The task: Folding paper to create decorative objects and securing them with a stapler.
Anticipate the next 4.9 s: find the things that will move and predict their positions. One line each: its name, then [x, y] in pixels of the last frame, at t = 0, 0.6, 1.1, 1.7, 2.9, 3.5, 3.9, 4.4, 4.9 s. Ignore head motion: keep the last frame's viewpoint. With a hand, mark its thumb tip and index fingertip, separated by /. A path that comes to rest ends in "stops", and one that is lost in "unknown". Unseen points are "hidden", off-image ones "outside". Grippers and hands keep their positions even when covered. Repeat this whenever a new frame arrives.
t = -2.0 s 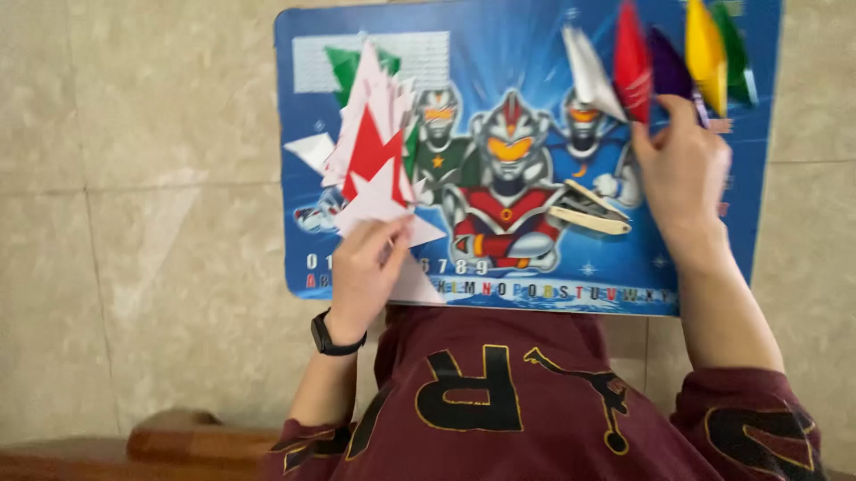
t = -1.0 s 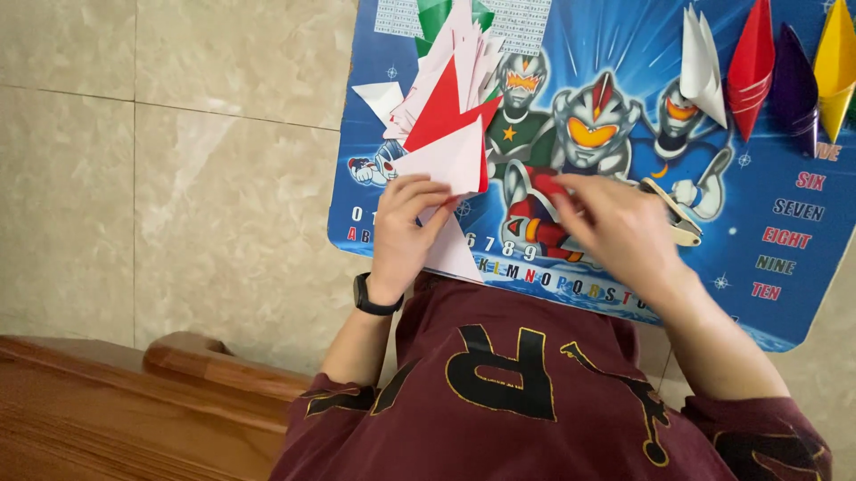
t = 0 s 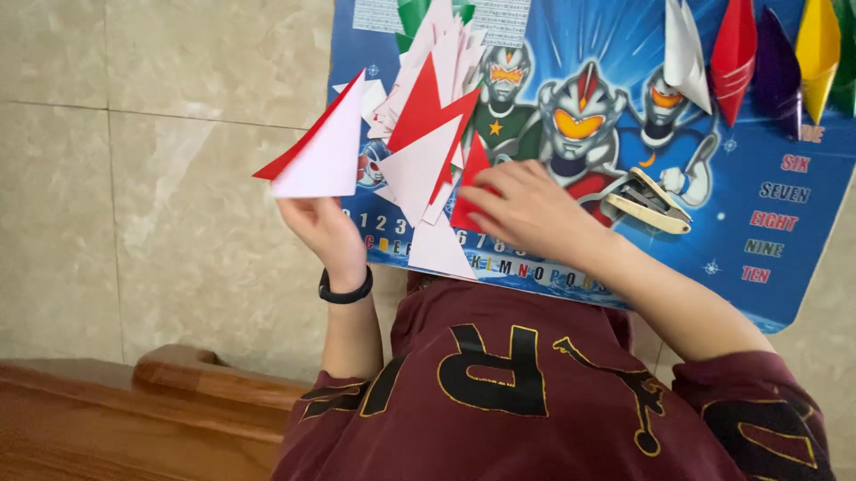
cream stapler: [647, 203] [647, 203] [647, 203] [647, 203] [661, 186] [465, 162] [439, 155] [443, 156] [448, 157]
red paper triangle with white back: [318, 152] [568, 183] [595, 165] [642, 175] [626, 215] [456, 200] [572, 125] [654, 152] [611, 157]
red paper triangle with white back: [471, 190] [505, 167] stops
red paper triangle with white back: [423, 107] [423, 107] [423, 107] [356, 138] [376, 103] stops
pale pink-white paper triangle: [421, 167] [421, 167] [422, 169] [338, 185] [394, 171] [404, 175] [402, 166] [400, 152] [400, 152]
left hand: [314, 172]/[311, 158] [536, 190]/[539, 179] [575, 157]/[573, 146] [461, 174]/[464, 148] [411, 171]/[373, 136] [392, 170]/[387, 142] [468, 174]/[462, 133] [506, 174]/[502, 115] [607, 166]/[608, 144]
right hand: [477, 221]/[463, 189] [639, 222]/[633, 207] [578, 207]/[590, 183] [630, 185]/[649, 157] [652, 227]/[644, 206] [480, 208]/[453, 183] [596, 130]/[590, 116] [663, 169]/[673, 143] [683, 177]/[644, 131]

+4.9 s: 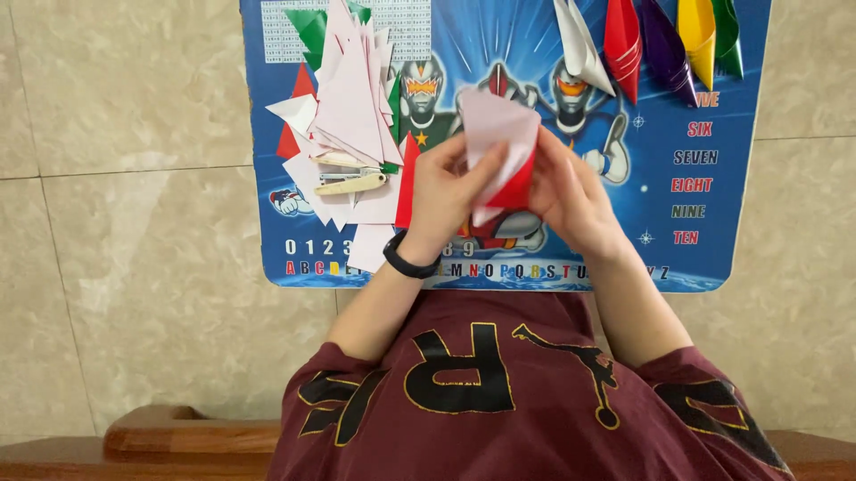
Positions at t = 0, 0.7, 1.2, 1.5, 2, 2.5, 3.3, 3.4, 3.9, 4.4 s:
red paper triangle with white back: [502, 150] [523, 143] [516, 165] [526, 165] [534, 168] [535, 168] [532, 172] [533, 171] [529, 170] [501, 145]
left hand: [503, 157]/[502, 136] [492, 169]/[492, 151] [501, 187]/[512, 179] [495, 179]/[513, 168] [513, 191]/[515, 186] [513, 193]/[514, 195] [512, 198]/[513, 198] [512, 197]/[513, 199] [516, 200]/[518, 186] [470, 113]/[474, 115]
right hand: [558, 158]/[523, 120] [528, 167]/[582, 94] [530, 189]/[537, 121] [539, 151]/[540, 148] [548, 138]/[549, 144] [547, 134]/[550, 144] [545, 138]/[547, 145] [544, 140]/[545, 145] [537, 149]/[544, 154] [546, 158]/[553, 161]

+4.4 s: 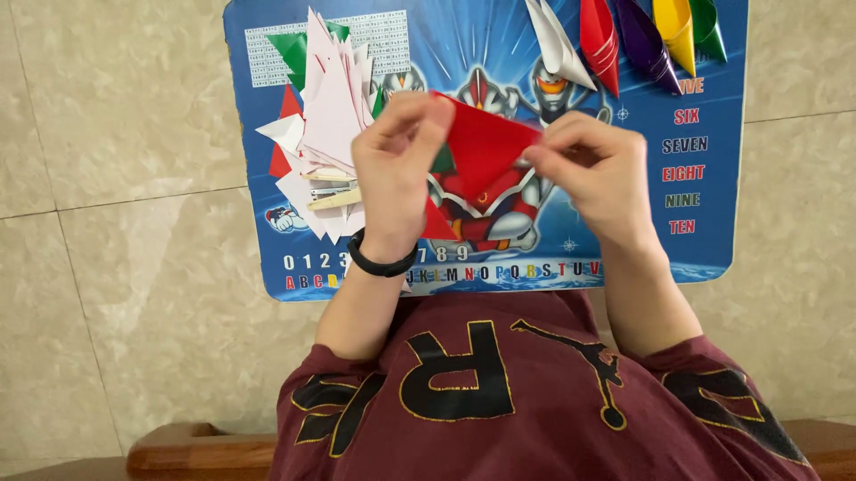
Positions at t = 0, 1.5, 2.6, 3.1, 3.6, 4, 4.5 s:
red paper triangle with white back: [481, 144] [480, 175] [467, 140] [473, 125] [495, 157] [507, 159] [509, 162]
left hand: [447, 115]/[452, 117] [490, 175]/[482, 166] [399, 132]/[410, 133] [472, 165]/[482, 150] [493, 199]/[498, 185] [504, 178]/[507, 166] [502, 164]/[499, 158]
right hand: [529, 155]/[537, 157] [496, 186]/[491, 169] [525, 136]/[520, 85] [542, 149]/[548, 142] [527, 204]/[518, 182] [532, 177]/[530, 163] [529, 172]/[526, 158]

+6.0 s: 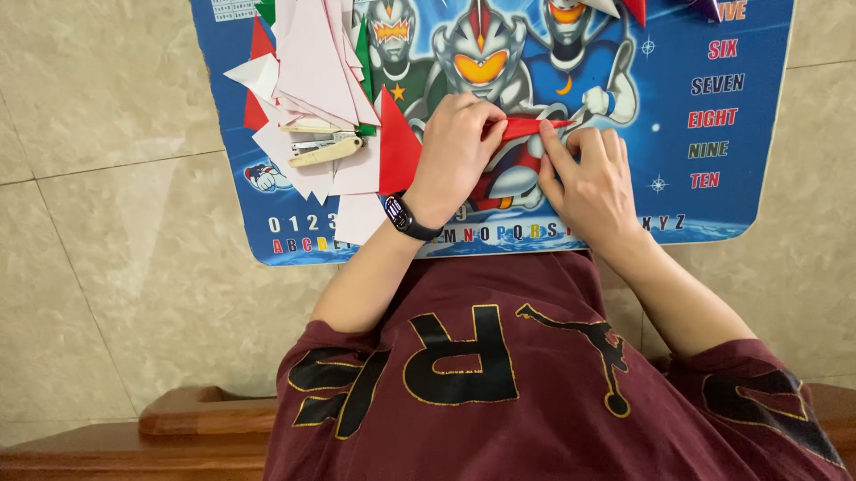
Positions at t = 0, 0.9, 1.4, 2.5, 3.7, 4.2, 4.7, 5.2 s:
red paper triangle with white back: [519, 127] [517, 129] [490, 127] [495, 122] [494, 144] [499, 128] [521, 109] [522, 116]
left hand: [505, 125]/[498, 119] [503, 127]/[498, 121] [500, 166]/[502, 126] [509, 187]/[488, 125] [486, 171]/[476, 152] [471, 133]/[482, 119] [490, 153]/[490, 117] [474, 146]/[477, 121]
right hand: [546, 159]/[541, 125] [572, 154]/[569, 126] [561, 154]/[568, 120] [551, 171]/[541, 116] [519, 167]/[504, 148] [511, 164]/[499, 147] [524, 139]/[529, 139] [516, 154]/[517, 145]

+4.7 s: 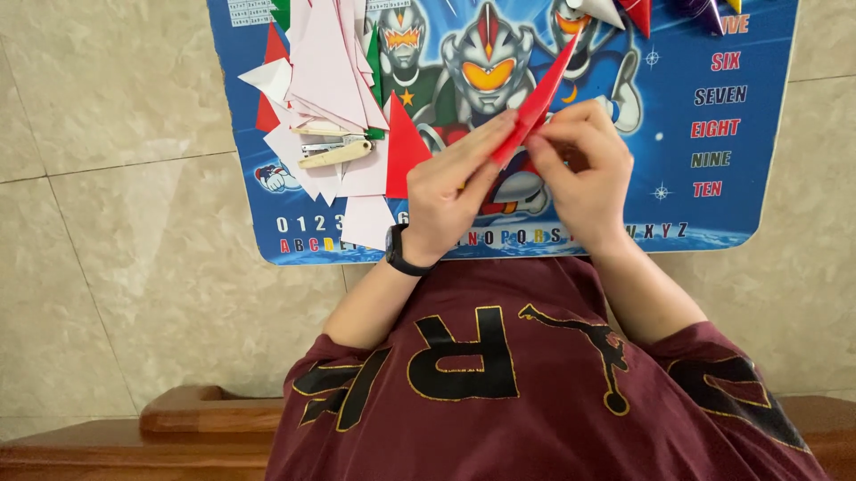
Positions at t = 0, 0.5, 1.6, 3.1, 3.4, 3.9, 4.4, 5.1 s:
red paper triangle with white back: [532, 110] [533, 116] [512, 138] [514, 189] [525, 183] [538, 183] [506, 144] [533, 120]
left hand: [501, 151]/[503, 116] [486, 144]/[489, 120] [474, 148]/[487, 114] [491, 147]/[502, 116] [486, 147]/[495, 117] [484, 162]/[484, 120] [493, 138]/[493, 119] [500, 145]/[500, 110]
right hand: [534, 139]/[539, 139] [526, 153]/[528, 144] [569, 141]/[551, 139] [516, 185]/[507, 163] [507, 168]/[516, 148] [515, 169]/[544, 130] [521, 151]/[514, 137] [523, 147]/[524, 135]

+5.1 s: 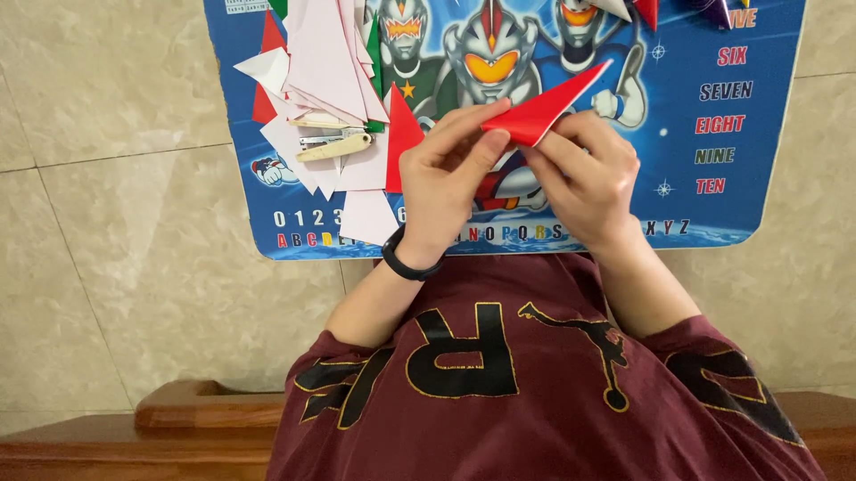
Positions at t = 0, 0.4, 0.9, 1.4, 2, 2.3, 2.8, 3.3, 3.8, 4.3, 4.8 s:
red paper triangle with white back: [538, 115] [547, 119] [543, 130] [574, 129] [586, 128] [573, 130] [451, 128] [413, 177] [416, 173] [432, 162] [428, 167]
left hand: [504, 140]/[504, 104] [497, 132]/[512, 109] [519, 153]/[518, 121] [516, 170]/[522, 132] [523, 163]/[532, 134] [514, 160]/[519, 135] [423, 150]/[428, 134] [367, 166]/[360, 162] [414, 197]/[402, 181] [417, 182]/[403, 158] [409, 175]/[402, 159]
right hand: [527, 142]/[528, 130] [547, 137]/[530, 146] [568, 130]/[551, 143] [535, 164]/[545, 145] [561, 138]/[558, 131] [543, 144]/[544, 129] [457, 172]/[461, 146] [441, 134]/[419, 160] [438, 183]/[434, 175] [441, 184]/[445, 165] [460, 188]/[437, 168]

